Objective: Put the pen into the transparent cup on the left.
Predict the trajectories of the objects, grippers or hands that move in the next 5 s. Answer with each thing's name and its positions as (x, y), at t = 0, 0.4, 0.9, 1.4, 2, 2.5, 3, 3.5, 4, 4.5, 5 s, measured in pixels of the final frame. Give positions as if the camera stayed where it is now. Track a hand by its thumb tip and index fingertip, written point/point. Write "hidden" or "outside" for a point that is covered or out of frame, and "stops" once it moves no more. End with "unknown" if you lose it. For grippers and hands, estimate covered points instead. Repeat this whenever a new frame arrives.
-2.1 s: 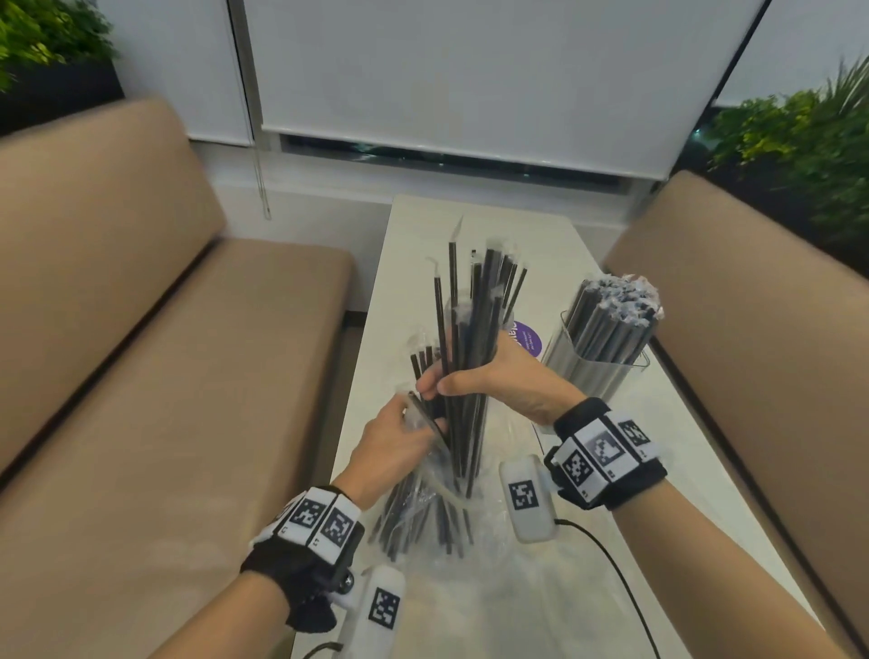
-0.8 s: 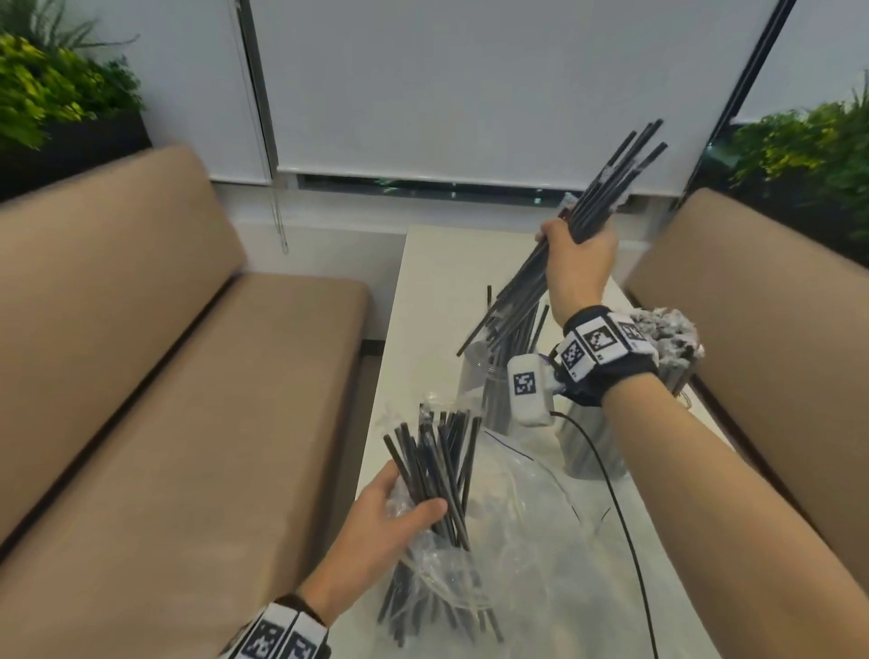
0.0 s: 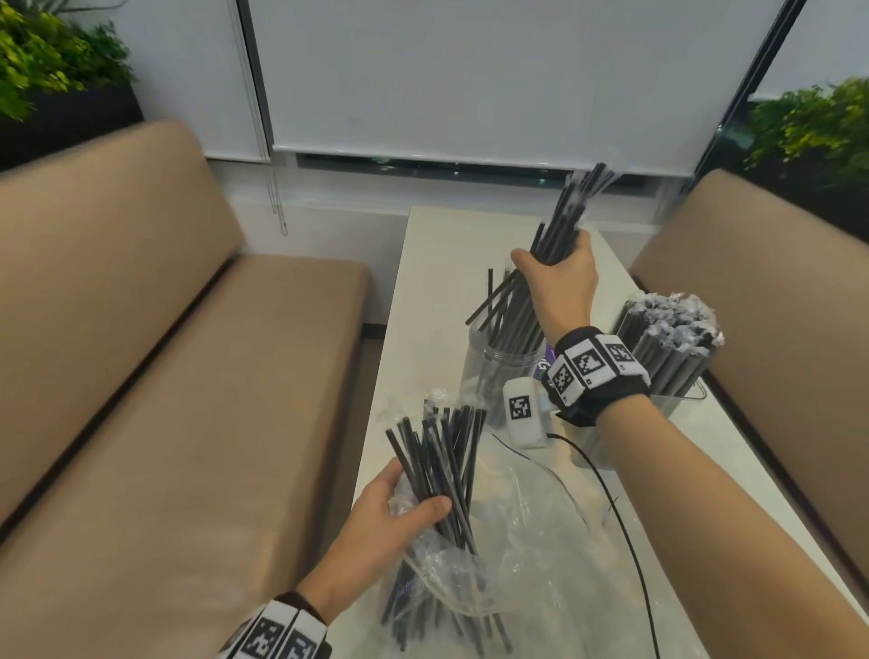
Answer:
bunch of black wrapped pens: (546, 265) (534, 296) (515, 301) (519, 323) (519, 323) hidden hidden hidden hidden hidden hidden
bunch of black wrapped pens: (437, 510) (438, 511) (439, 509) (434, 494) (534, 460) (621, 190) hidden hidden hidden hidden hidden
clear plastic bag: (475, 550) (477, 551) (478, 550) (475, 509) (480, 467) (510, 603) (502, 590) stops
left hand: (447, 499)/(444, 463) (446, 497)/(443, 462) (446, 497)/(442, 464) (448, 484)/(440, 453) (496, 521)/(482, 463) (449, 549)/(453, 546) unknown
right hand: (512, 248)/(542, 240) (544, 252)/(548, 243) (509, 266)/(519, 268) (509, 354)/(510, 366) (519, 414)/(516, 421) (616, 139)/(631, 138) unknown

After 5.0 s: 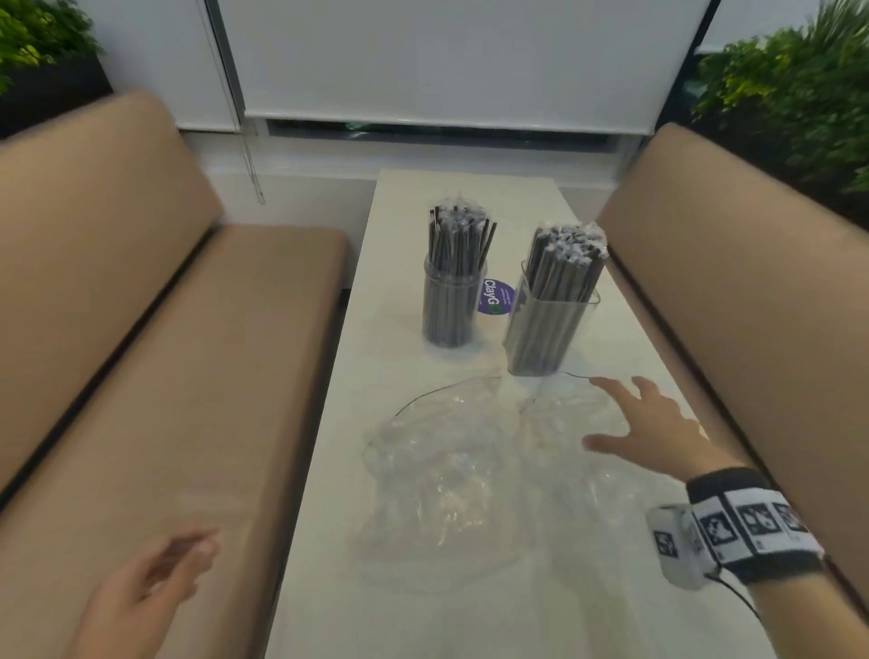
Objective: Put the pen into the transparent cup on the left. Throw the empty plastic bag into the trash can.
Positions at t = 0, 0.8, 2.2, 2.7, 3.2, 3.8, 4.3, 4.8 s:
clear plastic bag: (441, 482) (397, 457) (271, 578) (172, 575) hidden hidden (294, 645) (294, 645)
clear plastic bag: (581, 455) (636, 493) outside outside hidden hidden (294, 645) (294, 645)

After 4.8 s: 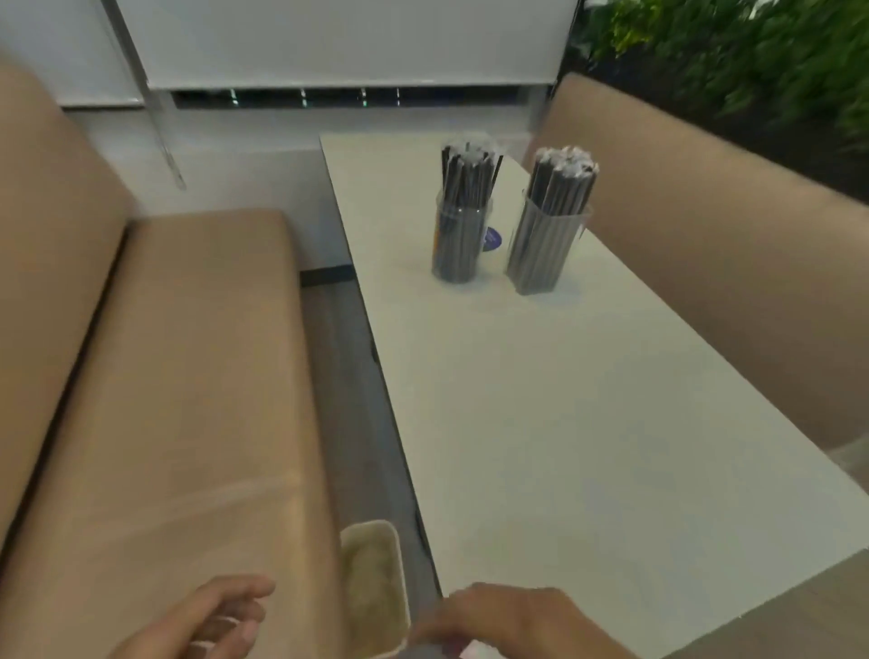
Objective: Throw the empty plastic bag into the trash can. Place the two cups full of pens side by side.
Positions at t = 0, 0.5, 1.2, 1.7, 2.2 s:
round transparent cup: (459, 242) (459, 242) (456, 250) (468, 261) (509, 296)
square transparent cup of pens: (546, 240) (546, 240) (531, 254) (534, 262) (557, 287)

